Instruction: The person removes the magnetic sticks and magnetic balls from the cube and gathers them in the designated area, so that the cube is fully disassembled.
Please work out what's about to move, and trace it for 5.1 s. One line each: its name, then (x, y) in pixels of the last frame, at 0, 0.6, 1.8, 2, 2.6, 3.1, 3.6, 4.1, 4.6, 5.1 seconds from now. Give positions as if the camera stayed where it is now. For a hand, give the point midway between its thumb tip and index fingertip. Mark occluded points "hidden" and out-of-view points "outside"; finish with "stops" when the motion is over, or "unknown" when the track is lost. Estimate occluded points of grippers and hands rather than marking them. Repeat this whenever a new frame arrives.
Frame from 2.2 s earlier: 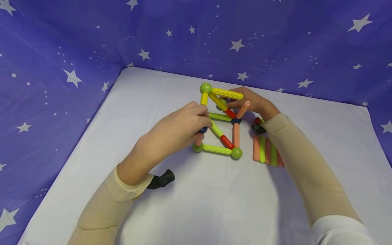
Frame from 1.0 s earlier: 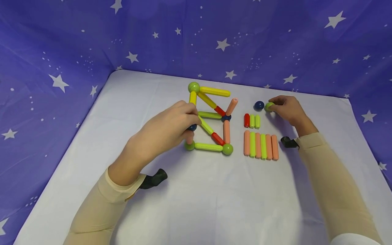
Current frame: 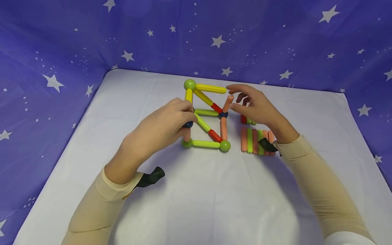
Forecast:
long pink magnetic stick: (228, 103) (236, 123) (277, 142) stops
long yellow magnetic stick: (211, 88) (211, 88) (211, 88) (211, 88) (211, 88) (212, 106) (291, 132) (286, 143) stops
left hand: (191, 132) (191, 132) (191, 130) (192, 130) (191, 130) (193, 132) (193, 132) (192, 130) (190, 109) (184, 94)
right hand: (229, 98) (237, 122) (278, 140) (275, 134) (215, 92) (214, 106) (292, 133) (287, 143) (286, 139) (252, 127)

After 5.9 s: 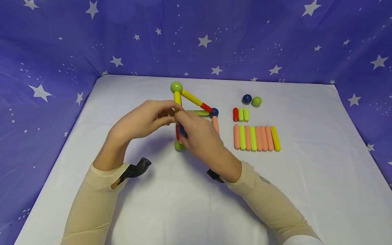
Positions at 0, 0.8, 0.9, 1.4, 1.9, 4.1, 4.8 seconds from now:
dark blue magnetic ball: (183, 129) (253, 103) (257, 103) (272, 103) (269, 102) stops
long pink magnetic stick: (180, 135) (180, 135) (180, 135) (180, 135) (180, 135) (286, 128) (280, 136)
right hand: (178, 128) (246, 104) (252, 103) (266, 101) (267, 104) (284, 127) (282, 131)

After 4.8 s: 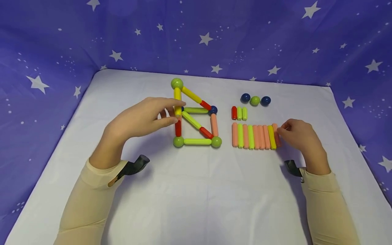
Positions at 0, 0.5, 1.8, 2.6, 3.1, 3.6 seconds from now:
long yellow magnetic stick: (178, 103) (179, 103) (199, 119) (290, 132) (283, 135) (284, 139)
left hand: (179, 114) (168, 82) (174, 84) (179, 88) stops
right hand: (280, 130) (260, 126) (202, 121) (294, 136) (283, 133) (281, 127)

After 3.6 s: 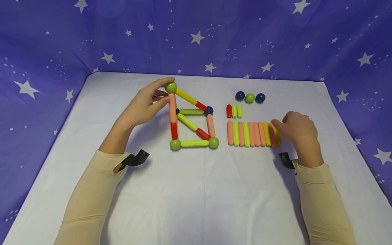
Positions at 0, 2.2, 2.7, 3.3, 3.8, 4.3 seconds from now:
long yellow magnetic stick: (186, 97) (284, 133) stops
short red magnetic stick: (202, 106) (202, 106) (202, 106) (198, 108) (201, 113) (236, 98)
right hand: (275, 124) (285, 129) unknown

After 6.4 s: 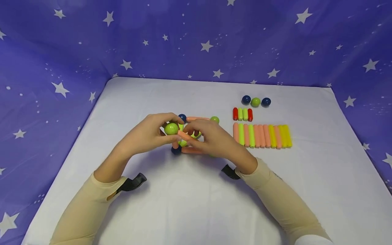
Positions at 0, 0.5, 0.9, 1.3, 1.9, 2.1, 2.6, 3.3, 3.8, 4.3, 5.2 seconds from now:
long pink magnetic stick: (187, 137) (182, 135) (185, 146) (218, 120) (293, 134) (292, 135) (292, 137) (288, 136) stops
short red magnetic stick: hidden hidden hidden (203, 149) (203, 149) (203, 149) (203, 149) (203, 149) (199, 161) (232, 121) (253, 114)
right hand: (181, 142) (176, 141) (182, 149) (216, 119) (294, 129) (292, 128) (288, 130) (214, 144) (197, 165) (227, 126) (253, 111)

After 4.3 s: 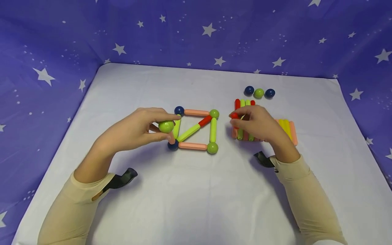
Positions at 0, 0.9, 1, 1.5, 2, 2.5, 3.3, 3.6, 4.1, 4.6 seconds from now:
short red magnetic stick: (235, 116) (256, 108) stops
green magnetic ball: (167, 126) (166, 127) (165, 127) (167, 127) (170, 128) (177, 130) (282, 92) (281, 95) (277, 96) hidden
left hand: (174, 130) (173, 131) (174, 131) (173, 130) (170, 143) (170, 146) (171, 147) stops
right hand: (230, 120) (257, 104) (257, 104) (228, 113) (168, 129) (174, 130) (283, 88) (283, 92) (282, 93) unknown

